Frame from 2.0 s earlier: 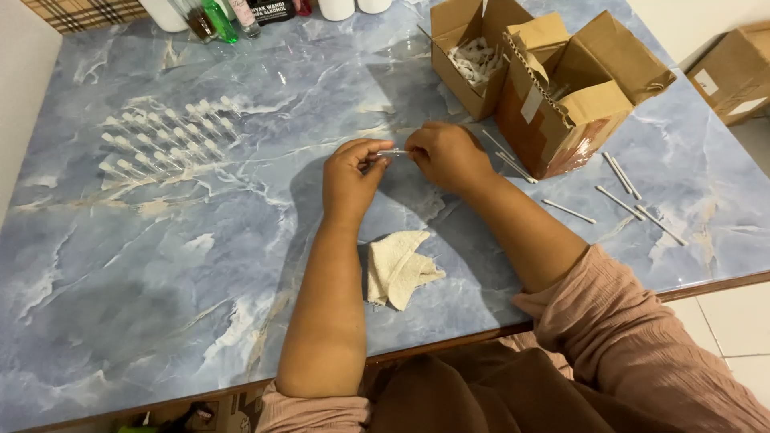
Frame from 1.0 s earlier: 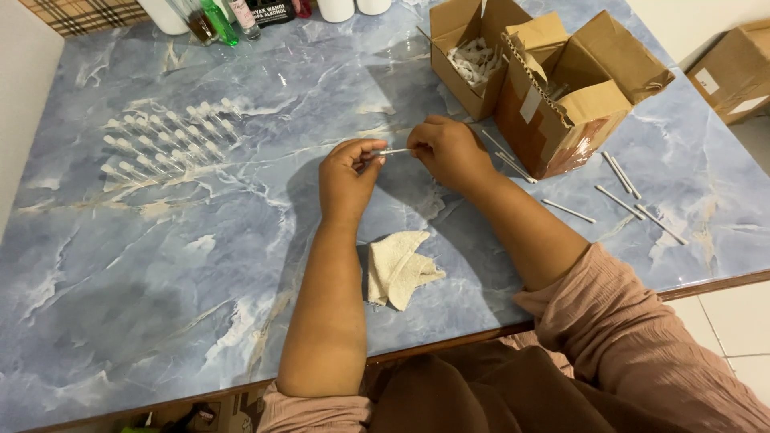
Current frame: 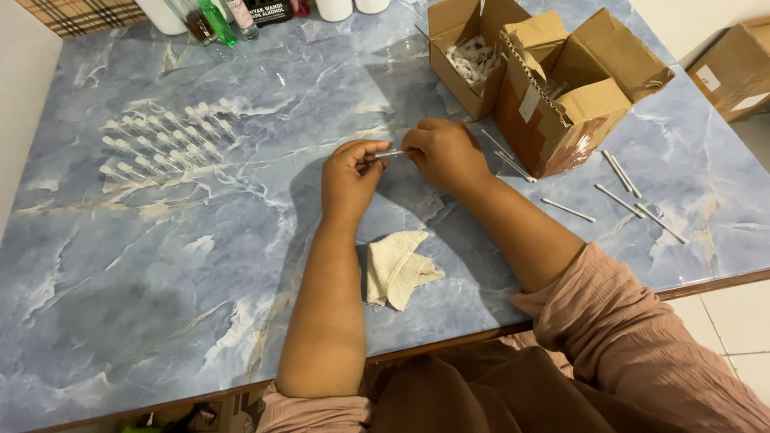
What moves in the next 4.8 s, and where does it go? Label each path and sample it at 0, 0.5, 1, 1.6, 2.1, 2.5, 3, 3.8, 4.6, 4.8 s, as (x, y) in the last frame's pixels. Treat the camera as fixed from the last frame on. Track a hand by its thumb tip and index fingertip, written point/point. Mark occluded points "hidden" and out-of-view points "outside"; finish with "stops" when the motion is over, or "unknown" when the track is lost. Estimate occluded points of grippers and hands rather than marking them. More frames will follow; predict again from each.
small clear vial: (379, 155) (379, 152) (374, 159) (375, 159) (373, 156) (375, 152) (378, 159) (385, 160) (400, 154) hidden
white cotton swab: (402, 152) (403, 148) (399, 148) (402, 148) (401, 150) (415, 135) (460, 152) (464, 160) stops
left hand: (382, 162)/(387, 144) (386, 160)/(387, 140) (393, 163)/(389, 145) (389, 161)/(386, 143) (392, 162)/(386, 144) (384, 160)/(382, 142) (391, 166)/(387, 148) (387, 166)/(385, 147) (398, 160)/(374, 123) (414, 125)/(405, 87)
right hand: (411, 149)/(409, 149) (411, 146)/(410, 146) (407, 135)/(413, 148) (406, 140)/(408, 143) (407, 146)/(406, 147) (420, 136)/(422, 133) (471, 157)/(478, 162) (402, 176)/(401, 160) (414, 155)/(409, 147) (420, 120)/(417, 115)

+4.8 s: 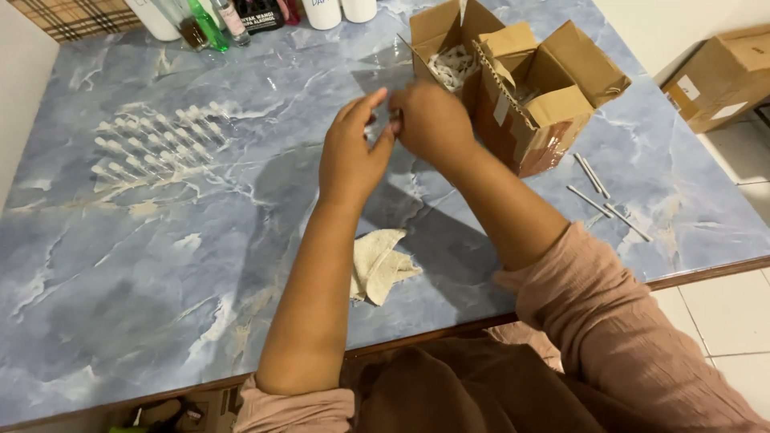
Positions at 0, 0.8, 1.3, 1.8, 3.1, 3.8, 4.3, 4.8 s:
white spray pump with thin tube: hidden hidden hidden hidden (351, 175) (361, 193) (350, 194) hidden
cream cloth: (380, 265) (380, 265) (380, 265) (380, 265) (380, 265) (380, 265) (376, 274) (371, 227)
left hand: (392, 127)/(383, 90) (425, 80)/(437, 83) (427, 62)/(439, 61) (429, 88)/(430, 84) (356, 181)/(353, 175) (358, 203)/(356, 192) (350, 199)/(350, 185) (355, 201)/(356, 188)
right hand: (400, 123)/(398, 118) (457, 47)/(464, 22) (459, 78)/(466, 75) (459, 61)/(465, 70) (355, 171)/(349, 166) (366, 194)/(355, 175) (379, 293)/(341, 256) (367, 230)/(350, 218)

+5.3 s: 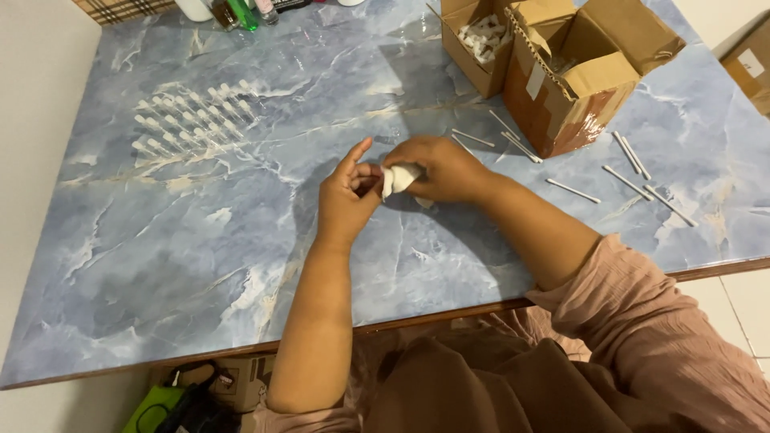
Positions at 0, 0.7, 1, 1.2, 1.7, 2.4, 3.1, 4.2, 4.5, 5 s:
cream cloth: (402, 179) (406, 172) (400, 178) (405, 172) (408, 163) (398, 171) (392, 177) (394, 167) stops
left hand: (386, 182)/(371, 140) (386, 188)/(378, 144) (387, 190)/(380, 146) (386, 187)/(380, 144) (381, 181)/(377, 145) (379, 175)/(377, 163) (377, 172)/(374, 164) (378, 169)/(374, 160) stops
right hand: (397, 187)/(381, 165) (405, 178)/(393, 161) (402, 187)/(393, 171) (407, 177)/(395, 160) (408, 170)/(394, 152) (395, 174)/(380, 157) (386, 177)/(378, 166) (393, 171)/(379, 154) stops

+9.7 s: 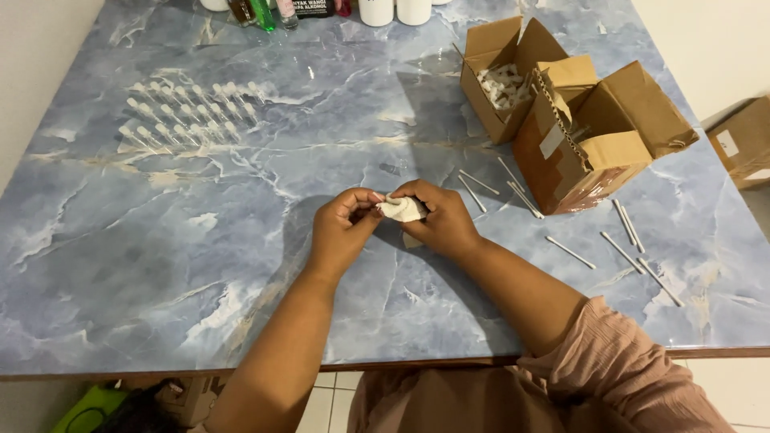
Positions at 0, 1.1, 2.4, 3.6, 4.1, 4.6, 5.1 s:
white spray pump with thin tube: (381, 202) (390, 206) (393, 207) (387, 216) (387, 215) (386, 213) (403, 214)
cream cloth: (403, 210) (414, 199) (418, 207) (411, 214) (414, 211) (412, 207) (422, 195)
left hand: (383, 209)/(382, 200) (391, 211)/(390, 203) (400, 219)/(398, 208) (394, 223)/(398, 209) (393, 219)/(400, 211) stops
right hand: (400, 215)/(392, 195) (409, 202)/(408, 181) (413, 209)/(410, 190) (402, 213)/(400, 195) (406, 211)/(404, 193) (409, 212)/(404, 193) (416, 201)/(413, 179)

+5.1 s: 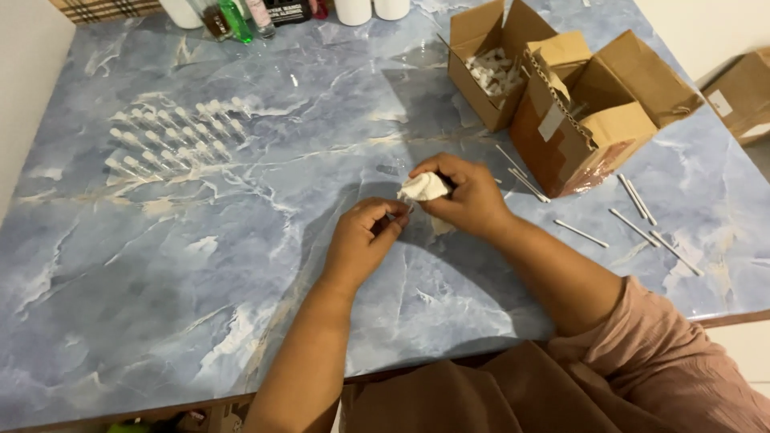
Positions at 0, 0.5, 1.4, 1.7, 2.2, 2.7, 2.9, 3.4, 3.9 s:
white cotton swab: hidden (479, 181) (436, 178) (424, 183) (424, 188) (426, 190) (428, 194) (428, 209) (428, 209)
white spray pump with thin tube: (407, 210) (387, 197) (381, 171) (396, 180) (403, 182) (405, 184) (406, 183) (410, 183) (414, 181)
cream cloth: (423, 189) (444, 262) (454, 264) stops
left hand: (402, 219)/(408, 210) (388, 201)/(389, 194) (375, 171)/(377, 167) (392, 180)/(393, 177) (399, 182)/(398, 178) (402, 182)/(402, 180) (404, 180)/(403, 177) (410, 184)/(409, 178) (414, 188)/(410, 178)
right hand: (418, 195)/(413, 173) (452, 285)/(421, 250) (441, 184)/(444, 177) (430, 184)/(440, 189) (429, 187)/(431, 189) (428, 191)/(429, 189) (427, 194)/(428, 191) (425, 201)/(420, 181) (414, 188)/(416, 177)

